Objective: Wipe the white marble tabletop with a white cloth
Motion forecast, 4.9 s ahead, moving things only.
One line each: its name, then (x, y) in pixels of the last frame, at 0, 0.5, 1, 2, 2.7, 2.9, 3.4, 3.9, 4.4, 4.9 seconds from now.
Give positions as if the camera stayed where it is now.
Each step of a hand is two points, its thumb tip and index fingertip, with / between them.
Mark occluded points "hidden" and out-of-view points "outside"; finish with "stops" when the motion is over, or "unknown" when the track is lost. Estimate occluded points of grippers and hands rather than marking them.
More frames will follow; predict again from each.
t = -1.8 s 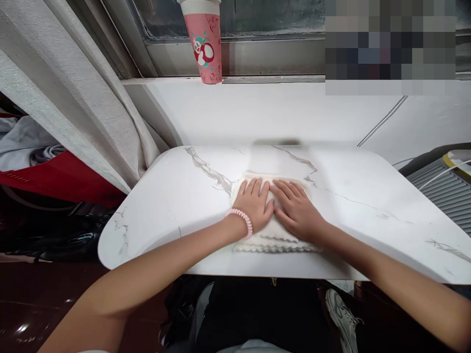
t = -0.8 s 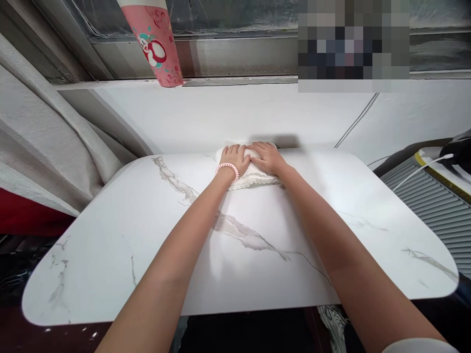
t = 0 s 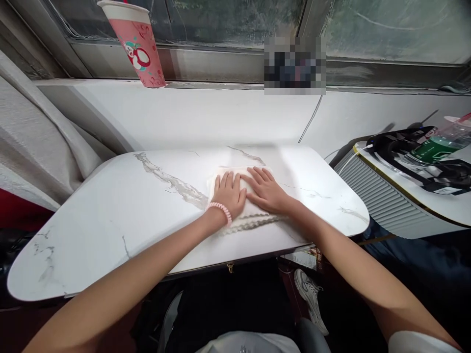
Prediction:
white cloth with scalloped edges: (245, 198) (260, 234) (267, 197) (264, 160) (298, 216) (315, 222) (322, 193) (303, 165) (296, 157) (304, 163)
left hand: (244, 188)/(238, 175) (262, 222)/(256, 199) (269, 187)/(262, 170) (269, 151)/(262, 143) (305, 205)/(293, 186) (321, 214)/(307, 192) (328, 188)/(316, 172) (308, 157)/(300, 150) (300, 146)/(295, 142) (308, 155)/(300, 147)
right hand: (245, 193)/(240, 175) (257, 216)/(253, 196) (263, 179)/(260, 170) (267, 146)/(262, 143) (299, 198)/(290, 185) (316, 206)/(304, 191) (323, 179)/(311, 171) (305, 151)/(296, 148) (298, 142)/(291, 140) (304, 151)/(297, 146)

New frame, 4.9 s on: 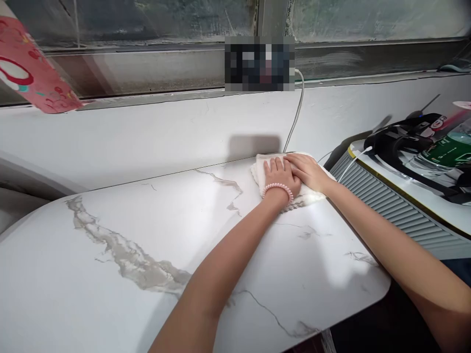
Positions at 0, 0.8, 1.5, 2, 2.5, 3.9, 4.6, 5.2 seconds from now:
white cloth with scalloped edges: (291, 180) (336, 269) (246, 254) (232, 185) (231, 181) (167, 352) (156, 236) (152, 196)
left hand: (295, 172)/(285, 160) (348, 265)/(323, 225) (249, 243)/(243, 213) (231, 174)/(231, 165) (227, 170)/(228, 163) (169, 333)/(174, 280) (153, 227)/(160, 206) (148, 187)/(154, 174)
right hand: (290, 167)/(281, 159) (336, 251)/(318, 223) (243, 235)/(238, 212) (232, 169)/(227, 165) (231, 166)/(229, 162) (162, 327)/(166, 286) (153, 220)/(156, 210) (148, 180)/(151, 177)

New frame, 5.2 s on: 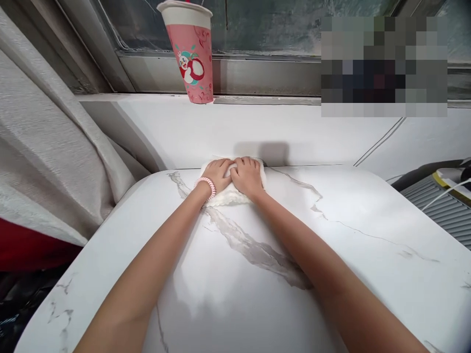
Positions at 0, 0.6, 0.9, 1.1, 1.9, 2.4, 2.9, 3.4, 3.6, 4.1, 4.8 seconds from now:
white cloth with scalloped edges: (232, 182) (216, 186) (189, 197) (193, 214) outside (154, 233) (176, 187) (166, 195) (151, 215) outside (150, 244)
left hand: (232, 174)/(234, 164) (216, 179)/(219, 167) (189, 191)/(194, 178) (192, 207)/(198, 191) (128, 329)/(148, 280) (153, 218)/(163, 204) (172, 176)/(180, 168) (158, 184)/(168, 176) (147, 203)/(159, 190) (75, 340)/(103, 286) (143, 230)/(153, 212)
right hand: (235, 168)/(233, 166) (217, 172)/(219, 169) (189, 185)/(193, 180) (195, 199)/(193, 192) outside/(133, 296) (147, 228)/(155, 207) (175, 178)/(175, 171) (161, 188)/(164, 178) (147, 209)/(153, 194) outside/(89, 302) (146, 241)/(148, 219)

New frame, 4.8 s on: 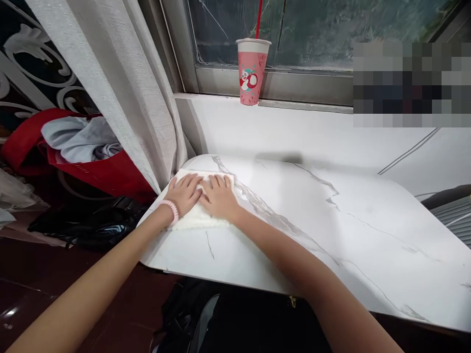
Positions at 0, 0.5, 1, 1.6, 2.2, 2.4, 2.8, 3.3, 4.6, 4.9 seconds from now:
white cloth with scalloped edges: (200, 200) (217, 168) (229, 172) (223, 260) (263, 206) (263, 186) (268, 173) (271, 173) (316, 224) (303, 190)
left hand: (198, 189)/(202, 180) (216, 159)/(218, 155) (227, 163)/(229, 158) (224, 242)/(226, 221) (262, 196)/(260, 184) (265, 176)/(263, 169) (270, 163)/(268, 157) (273, 163)/(271, 157) (319, 215)/(310, 198) (307, 182)/(302, 173)
right hand: (200, 195)/(201, 182) (219, 162)/(217, 155) (230, 168)/(229, 159) (229, 256)/(226, 227) (266, 203)/(260, 189) (269, 182)/(262, 172) (273, 167)/(268, 160) (278, 167)/(272, 159) (323, 209)/(312, 203) (311, 179)/(303, 173)

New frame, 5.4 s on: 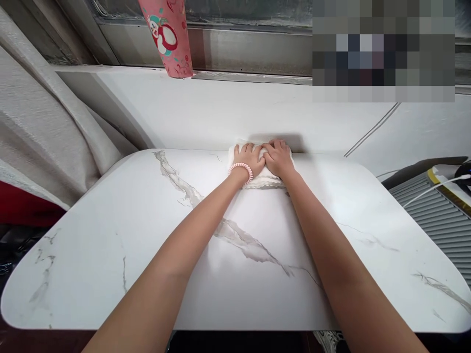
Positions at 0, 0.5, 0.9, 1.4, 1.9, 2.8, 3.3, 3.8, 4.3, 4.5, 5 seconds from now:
white cloth with scalloped edges: (261, 166) (273, 172) (277, 192) (300, 294) (329, 276) (301, 174) (320, 181) (335, 244) (386, 282) (375, 241) (341, 183)
left hand: (262, 156)/(261, 149) (277, 163)/(274, 154) (279, 186)/(276, 171) (310, 284)/(295, 239) (344, 273)/(328, 232) (309, 164)/(299, 153) (333, 176)/(318, 161) (350, 240)/(329, 207) (400, 276)/(381, 231) (385, 232)/(367, 201) (354, 173)/(343, 160)
right hand: (266, 153)/(260, 150) (282, 159)/(273, 154) (282, 180)/(277, 172) (310, 273)/(296, 246) (335, 250)/(320, 228) (306, 159)/(298, 153) (324, 169)/(318, 160) (344, 226)/(332, 203) (388, 254)/(371, 225) (379, 220)/(364, 200) (350, 168)/(340, 159)

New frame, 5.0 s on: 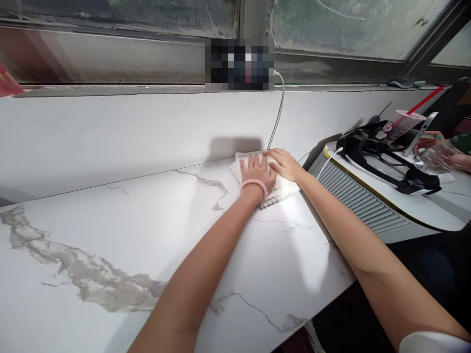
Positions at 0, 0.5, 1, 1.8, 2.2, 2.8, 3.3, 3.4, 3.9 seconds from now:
white cloth with scalloped edges: (268, 178) (267, 173) (292, 198) (267, 271) (234, 225) (217, 184) (198, 189) (190, 191) (191, 242)
left hand: (272, 168)/(264, 157) (273, 164)/(265, 153) (298, 193)/(287, 175) (275, 266)/(264, 228) (229, 205)/(236, 195) (211, 164)/(219, 161) (188, 171)/(196, 165) (179, 175)/(188, 167) (180, 228)/(188, 208)
right hand: (270, 164)/(262, 157) (271, 160)/(264, 152) (294, 187)/(286, 176) (269, 251)/(259, 231) (240, 208)/(233, 196) (220, 166)/(216, 162) (199, 171)/(196, 167) (191, 174)/(188, 169) (188, 227)/(184, 210)

